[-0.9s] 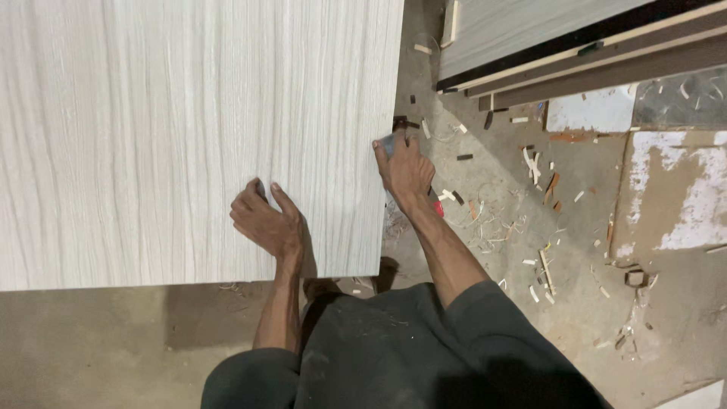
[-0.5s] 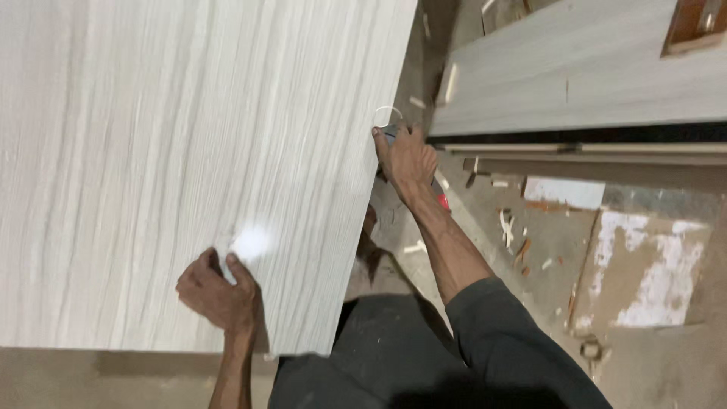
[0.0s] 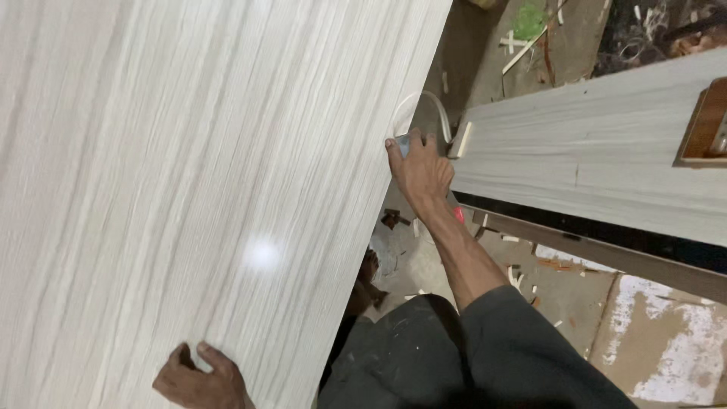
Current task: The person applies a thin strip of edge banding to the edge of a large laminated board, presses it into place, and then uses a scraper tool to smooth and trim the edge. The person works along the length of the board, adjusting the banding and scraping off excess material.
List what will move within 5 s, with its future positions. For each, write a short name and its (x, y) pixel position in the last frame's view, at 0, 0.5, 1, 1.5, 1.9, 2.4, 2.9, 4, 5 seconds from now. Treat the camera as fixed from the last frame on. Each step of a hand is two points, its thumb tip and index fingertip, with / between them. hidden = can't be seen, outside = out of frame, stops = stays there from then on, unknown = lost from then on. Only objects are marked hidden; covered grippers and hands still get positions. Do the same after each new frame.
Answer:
metal scraper blade with red end: (431, 180) outside outside outside outside outside outside outside outside
left hand: (195, 336)/(180, 347) (226, 166)/(210, 177) outside outside outside outside outside outside outside
right hand: (388, 123)/(417, 115) outside outside outside outside outside outside outside outside

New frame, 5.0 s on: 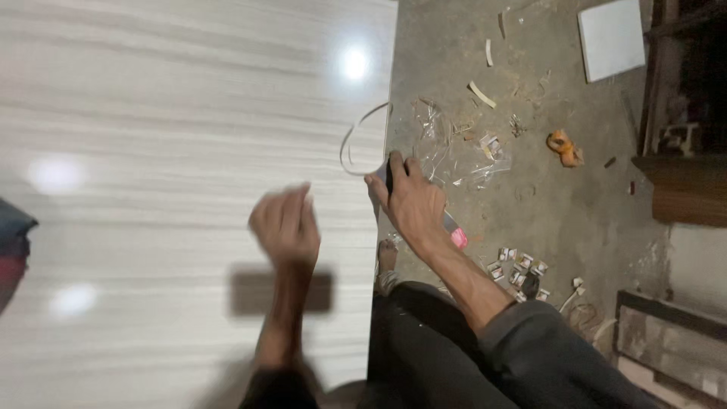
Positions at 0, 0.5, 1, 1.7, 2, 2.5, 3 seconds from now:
metal scraper blade with red end: (421, 206) (418, 123) (449, 40) outside outside outside outside
left hand: (305, 208)/(302, 200) (374, 34)/(387, 32) (385, 37)/(381, 24) outside (260, 134)/(255, 147) (286, 131)/(283, 154) (297, 156)/(301, 174)
right hand: (366, 193)/(391, 170) (371, 95)/(399, 80) (390, 51)/(391, 14) (367, 30)/(351, 9) (323, 29)/outside outside outside

